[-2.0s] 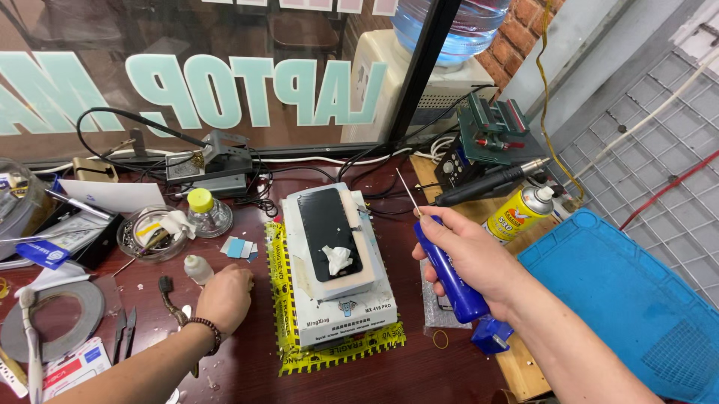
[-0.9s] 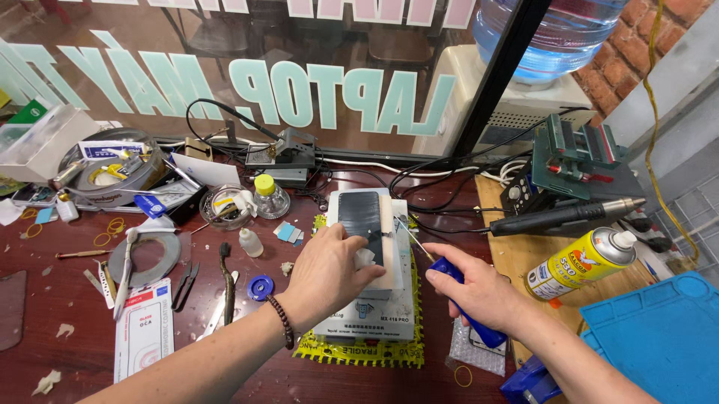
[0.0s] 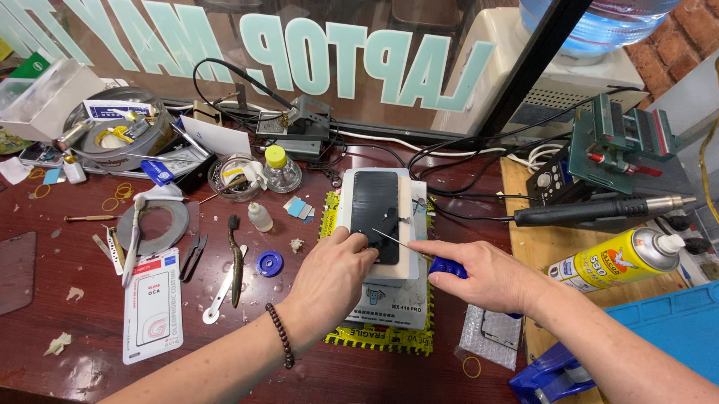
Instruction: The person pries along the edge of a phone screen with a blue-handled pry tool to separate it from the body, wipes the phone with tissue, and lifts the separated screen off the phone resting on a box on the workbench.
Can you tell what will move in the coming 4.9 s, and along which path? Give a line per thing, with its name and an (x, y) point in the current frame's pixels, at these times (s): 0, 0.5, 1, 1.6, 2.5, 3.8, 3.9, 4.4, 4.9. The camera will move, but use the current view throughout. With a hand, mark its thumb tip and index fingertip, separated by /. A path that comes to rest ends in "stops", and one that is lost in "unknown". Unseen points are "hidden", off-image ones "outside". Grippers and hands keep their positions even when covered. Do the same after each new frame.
blue-handled tool with metal rod: (458, 276) (421, 278) (418, 269) (420, 261) (416, 270) (412, 273) (412, 275) (409, 279) (379, 267)
crumpled white tissue: hidden hidden hidden hidden hidden (328, 236) (322, 237) (323, 254) (328, 253)
left hand: (363, 270)/(369, 264) (338, 268)/(345, 264) (334, 264)/(344, 258) (334, 264)/(341, 263) (319, 255)/(326, 252) (322, 225)/(321, 215) (322, 223)/(317, 215) (325, 241)/(320, 221) (347, 185)/(350, 185)
right hand: (435, 282)/(407, 243) (398, 283)/(375, 250) (396, 273)/(375, 240) (391, 259)/(375, 227) (379, 256)/(367, 230) (377, 253)/(373, 226) (378, 255)/(375, 229) (375, 259)/(370, 229) (357, 226)/(347, 214)

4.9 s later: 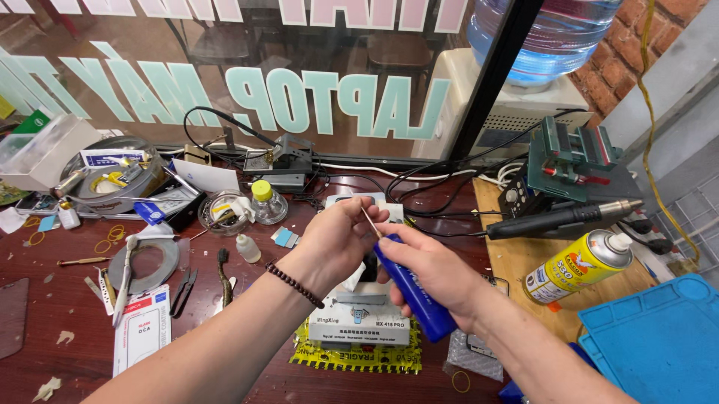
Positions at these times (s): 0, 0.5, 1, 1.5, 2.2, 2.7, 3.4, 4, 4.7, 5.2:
blue-handled tool with metal rod: (412, 285) (374, 284) (395, 263) (441, 231) (508, 209) (551, 183) outside outside (607, 232) (596, 237)
crumpled white tissue: (353, 277) (353, 277) (353, 277) (353, 277) (353, 277) (353, 277) (353, 277) (353, 277) (446, 191) hidden
left hand: (363, 203)/(367, 202) (341, 199)/(346, 200) (364, 181)/(370, 183) (386, 146)/(396, 147) (410, 113)/(422, 116) (397, 84)/(404, 91) (378, 229)/(376, 226) (383, 193)/(376, 193) (448, 195)/(451, 185) (440, 223)/(448, 201)
right hand: (385, 241)/(369, 231) (346, 240)/(342, 232) (361, 211)/(361, 214) (410, 168)/(396, 179) (466, 146)/(450, 153) (501, 128)/(474, 132) (660, 152)/(637, 147) (689, 166)/(649, 157) (563, 230)/(519, 190) (552, 243)/(493, 196)

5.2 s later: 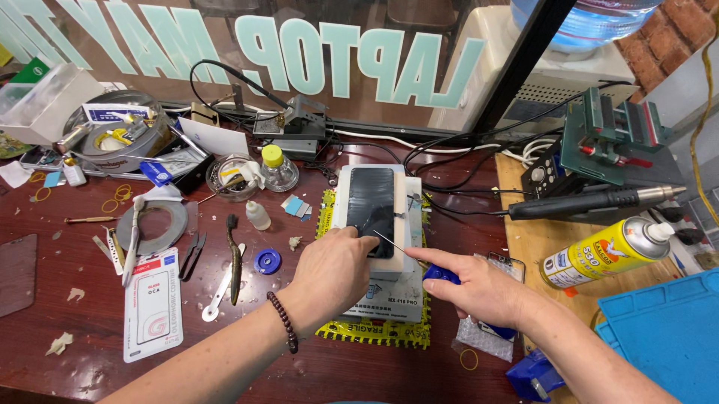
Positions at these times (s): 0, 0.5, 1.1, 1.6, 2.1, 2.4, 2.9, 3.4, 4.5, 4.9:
blue-handled tool with metal rod: (454, 286) (450, 290) (432, 273) (434, 269) (441, 266) (442, 265) (444, 268) (439, 274) (432, 272) (429, 266)
left hand: (359, 266)/(370, 248) (354, 268)/(367, 251) (348, 270)/(362, 250) (350, 265)/(362, 249) (352, 260)/(362, 249) (355, 259)/(363, 250) (351, 252)/(360, 248) (347, 243)/(356, 230) (336, 237)/(340, 229) (336, 236)/(340, 227)
right hand: (424, 288)/(401, 247) (422, 289)/(398, 250) (408, 281)/(381, 247) (407, 274)/(384, 241) (409, 263)/(389, 228) (407, 257)/(390, 224) (405, 252)/(393, 220) (399, 253)/(393, 220) (393, 251)/(389, 219) (392, 244)/(388, 211)

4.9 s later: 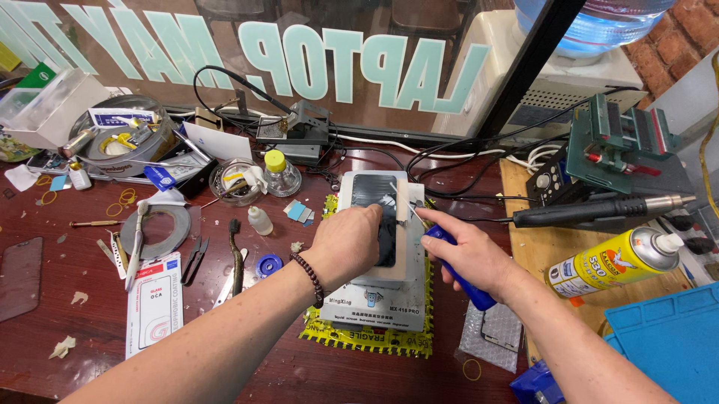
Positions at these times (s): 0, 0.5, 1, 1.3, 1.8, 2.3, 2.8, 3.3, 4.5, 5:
blue-handled tool with metal rod: (457, 265) (475, 272) (440, 286) (392, 274) (370, 244) (357, 241) (369, 242) (381, 242) (410, 250) (519, 268)
crumpled white tissue: hidden (380, 250) (362, 252) stops
left hand: (368, 237)/(370, 229) (382, 247)/(376, 243) (381, 186)/(384, 199) (358, 174)/(366, 179) (356, 155)/(367, 157) (360, 134)/(366, 136) (353, 148)/(356, 150) (357, 141)/(363, 142) (332, 109)/(340, 114) (322, 229)/(317, 228)
right hand: (422, 244)/(415, 213) (442, 244)/(436, 214) (412, 247)/(398, 215) (360, 228)/(360, 204) (348, 185)/(347, 167) (326, 179)/(331, 172) (333, 187)/(335, 179) (348, 183)/(353, 167) (368, 203)/(370, 174) (484, 201)/(476, 188)

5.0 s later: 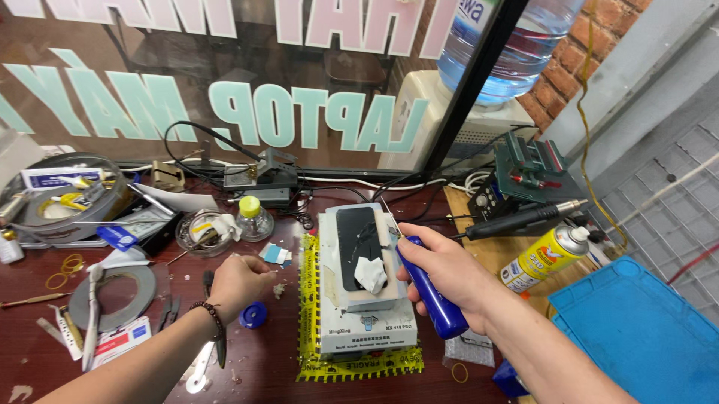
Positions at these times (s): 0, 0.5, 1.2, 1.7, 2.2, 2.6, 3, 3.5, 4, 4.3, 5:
blue-handled tool with metal rod: (429, 285) (472, 298) (446, 297) (415, 298) (415, 289) (405, 283) (404, 279) (403, 270) (402, 266) (404, 264) (429, 263)
crumpled white tissue: (370, 274) (370, 274) (374, 265) (349, 267) (343, 274) (338, 274) (333, 274) (334, 272) (334, 266) (337, 264) (349, 256)
left hand: (271, 277)/(265, 277) (280, 292)/(277, 289) (377, 275)/(364, 259) (343, 274)/(337, 269) (328, 293)/(330, 286) (320, 294)/(322, 288) (320, 290)/(318, 293) (320, 285)/(319, 289) (319, 274)/(319, 278) (324, 277)/(321, 276) (347, 263)/(334, 259)
right hand: (398, 240)/(394, 229) (442, 249)/(441, 240) (411, 286)/(399, 254) (386, 284)/(371, 252) (394, 288)/(365, 249) (386, 290)/(350, 262) (384, 285)/(349, 256) (380, 275)/(350, 246) (378, 266)/(354, 235) (380, 263)/(356, 231) (388, 249)/(370, 216)

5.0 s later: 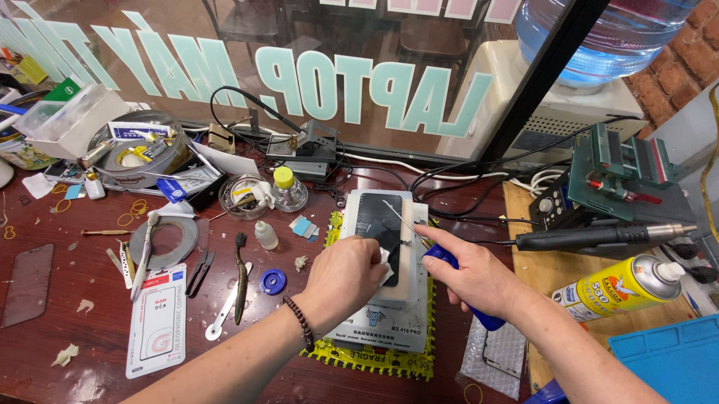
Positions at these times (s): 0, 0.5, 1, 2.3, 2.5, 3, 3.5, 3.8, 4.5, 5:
blue-handled tool with metal rod: (460, 283) (432, 304) (453, 325) (372, 269) (372, 275) (409, 295) (491, 312) (526, 334) (509, 317) (473, 296)
crumpled white tissue: (384, 266) (377, 253) (382, 249) hidden hidden hidden (403, 257) (403, 257) (403, 257) (393, 261)
left hand: (384, 269)/(374, 263) (366, 214)/(368, 232) (379, 257)/(375, 239) (343, 170)/(353, 173) (347, 183)/(353, 183) (298, 165)/(309, 168) (297, 262)/(298, 260) (299, 268)/(306, 265) (319, 234)/(318, 232) (384, 266)/(378, 267)
right hand: (422, 264)/(412, 229) (399, 271)/(387, 241) (417, 279)/(421, 254) (345, 219)/(346, 210) (344, 226)/(343, 220) (375, 255)/(375, 234) (454, 259)/(457, 243) (486, 273)/(490, 258) (470, 267)/(469, 250) (430, 275)/(421, 245)

